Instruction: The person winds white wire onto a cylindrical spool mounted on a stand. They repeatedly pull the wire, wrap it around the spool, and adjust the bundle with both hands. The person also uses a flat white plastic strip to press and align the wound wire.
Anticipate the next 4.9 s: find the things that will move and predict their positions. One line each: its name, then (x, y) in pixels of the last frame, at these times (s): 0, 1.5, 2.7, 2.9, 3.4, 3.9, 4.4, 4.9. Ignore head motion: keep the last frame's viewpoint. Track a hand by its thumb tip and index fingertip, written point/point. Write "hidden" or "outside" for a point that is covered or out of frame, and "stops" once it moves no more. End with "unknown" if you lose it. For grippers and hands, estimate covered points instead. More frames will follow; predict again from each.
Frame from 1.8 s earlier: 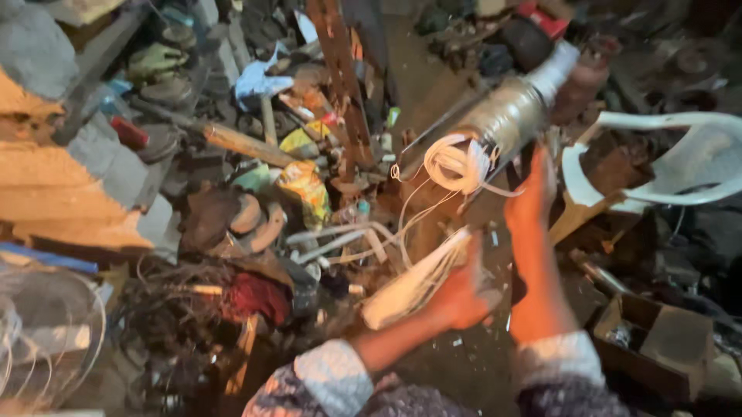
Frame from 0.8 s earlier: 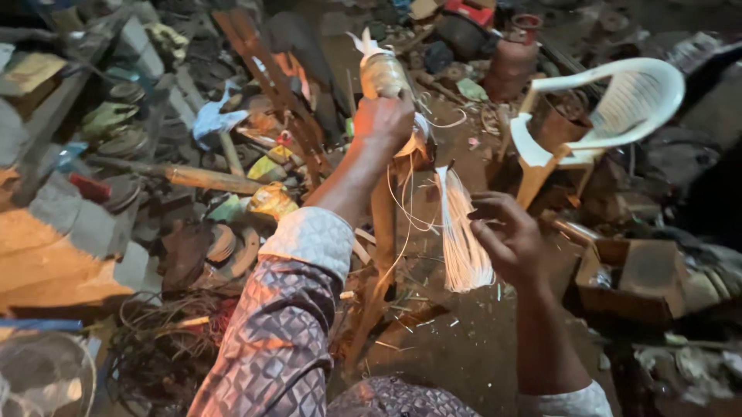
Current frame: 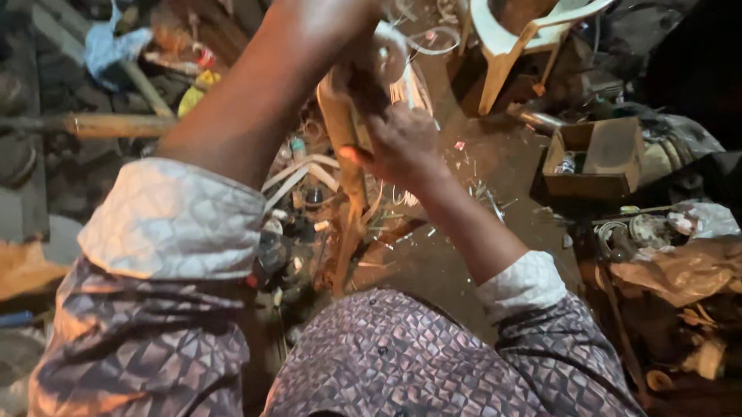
white wire coil: (409, 98) (409, 98) (409, 98) (402, 111) (388, 134) (408, 127) (417, 103) (413, 206)
cylindrical metal spool (motor stator) with white windings: hidden (364, 50) outside stops
right hand: (341, 153)/(361, 100) (351, 156)/(350, 106) (354, 170)/(357, 109) (348, 165)/(351, 105) (406, 133)/(409, 119) (421, 111)/(419, 110) (426, 84)/(430, 80) (425, 199)/(423, 177)

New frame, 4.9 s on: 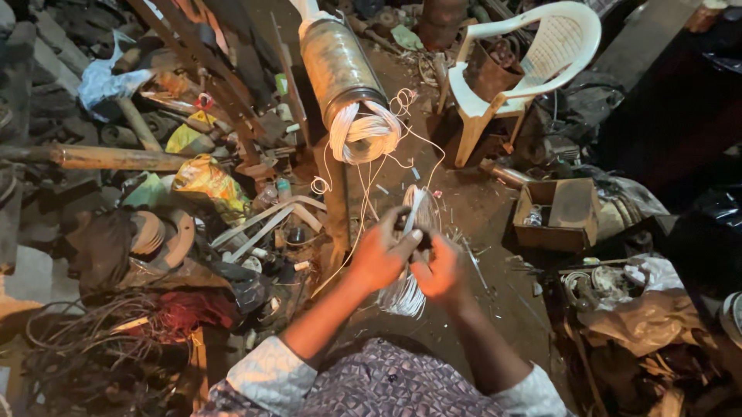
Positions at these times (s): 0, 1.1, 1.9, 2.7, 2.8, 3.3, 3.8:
white wire coil: (408, 255) (361, 319) (365, 355) (411, 350) (424, 342) (422, 323) (430, 330)
left hand: (417, 236)/(408, 209) (381, 321)/(377, 308) (345, 370)/(342, 351) (405, 360)/(402, 311) (411, 346)/(422, 291) (407, 281)/(408, 263) (430, 296)/(436, 272)
right hand: (419, 248)/(417, 228) (394, 351)/(380, 314) (406, 172)/(387, 185) (427, 320)/(429, 292) (444, 310)/(450, 283) (449, 273)/(435, 270) (454, 272)/(441, 269)

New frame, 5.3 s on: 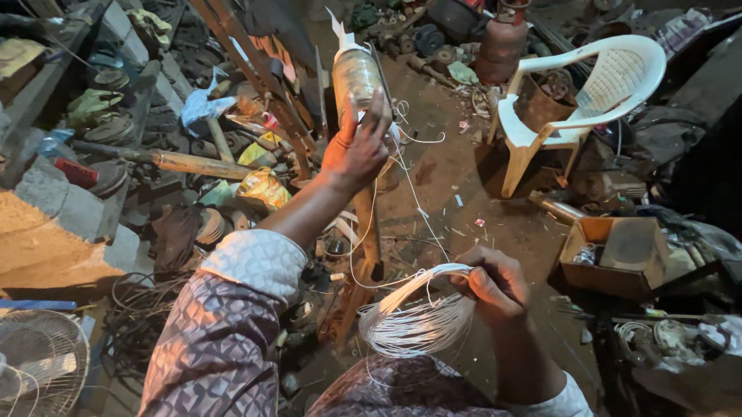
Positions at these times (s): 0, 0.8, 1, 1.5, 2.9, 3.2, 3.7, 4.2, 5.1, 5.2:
white wire coil: (417, 310) (412, 303) (411, 302) (412, 295) (399, 336) (366, 366) (347, 270) (389, 270) (424, 258) (418, 258)
left hand: (378, 146)/(375, 116) (365, 192)/(367, 163) (368, 183)/(361, 151) (409, 239)/(419, 194) (443, 333)/(447, 287) (440, 367)/(442, 350) (344, 206)/(338, 183) (391, 211)/(385, 167) (373, 317)/(382, 310) (366, 320)/(379, 313)
right hand: (479, 274)/(460, 273) (470, 266)/(452, 273) (466, 265)/(449, 273) (468, 254)/(449, 251) (466, 289)/(454, 271) (420, 254)/(374, 233) (437, 199)/(435, 184) (420, 222)/(417, 185) (487, 197)/(471, 191) (482, 201)/(467, 193)

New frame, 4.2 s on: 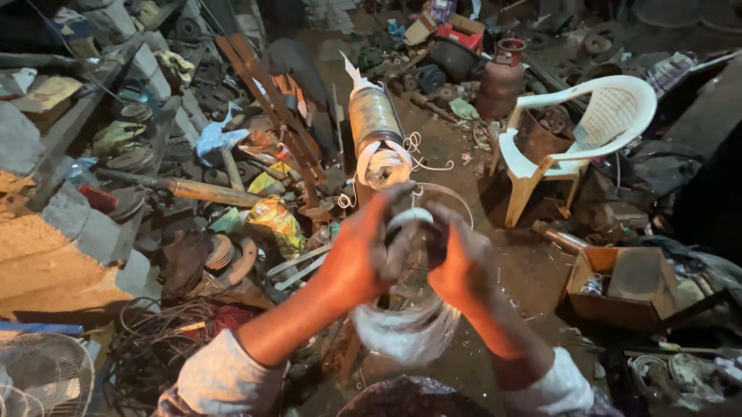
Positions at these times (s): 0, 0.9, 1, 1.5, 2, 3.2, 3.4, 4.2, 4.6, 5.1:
white wire coil: (406, 290) (436, 281) (430, 281) (399, 296) (417, 305) (400, 291) (400, 281) (407, 257) (402, 244) (393, 251)
left hand: (409, 232)/(403, 192) (386, 340)/(394, 334) (379, 343)/(391, 337) (394, 268)/(395, 238) (401, 238)/(407, 250) (379, 209)/(378, 197) (368, 232)/(366, 211) (369, 209)/(375, 190) (371, 197)/(374, 185) (367, 200)/(374, 185)
right hand: (433, 245)/(431, 210) (496, 221)/(481, 216) (492, 225)/(477, 218) (436, 257)/(428, 239) (442, 244)/(432, 249) (428, 235)/(430, 218) (420, 225)/(421, 208) (413, 197)/(413, 191) (408, 187)/(407, 182) (407, 197)/(411, 190)

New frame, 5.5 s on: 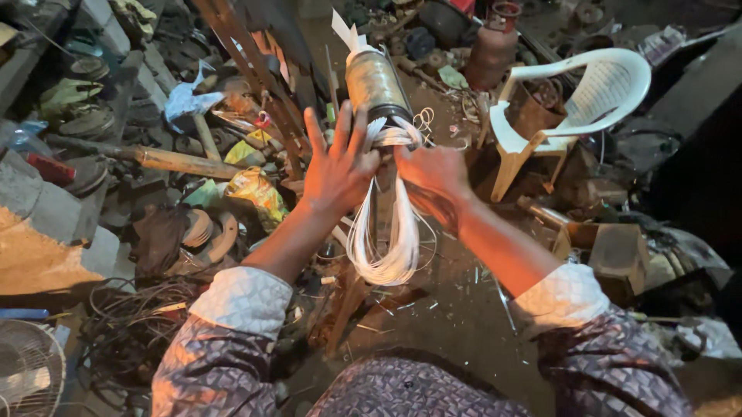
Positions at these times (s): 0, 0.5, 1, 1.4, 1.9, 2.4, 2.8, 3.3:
white wire coil: (384, 226) (420, 240) (421, 247) (411, 259) (408, 259) (416, 248) (405, 249) (410, 237)
left hand: (372, 168)/(367, 154) (384, 162)/(384, 149) (396, 163)/(393, 149) (387, 169)/(384, 158) (391, 165)/(384, 154) (389, 165)/(384, 154) (388, 169)/(379, 160) (390, 167)/(384, 155)
right hand: (411, 167)/(410, 157) (429, 192)/(421, 171) (427, 183)/(430, 184) (427, 186)/(429, 184) (424, 200)/(426, 194) (426, 184)/(426, 167) (410, 190)/(412, 175) (413, 184)/(417, 181)

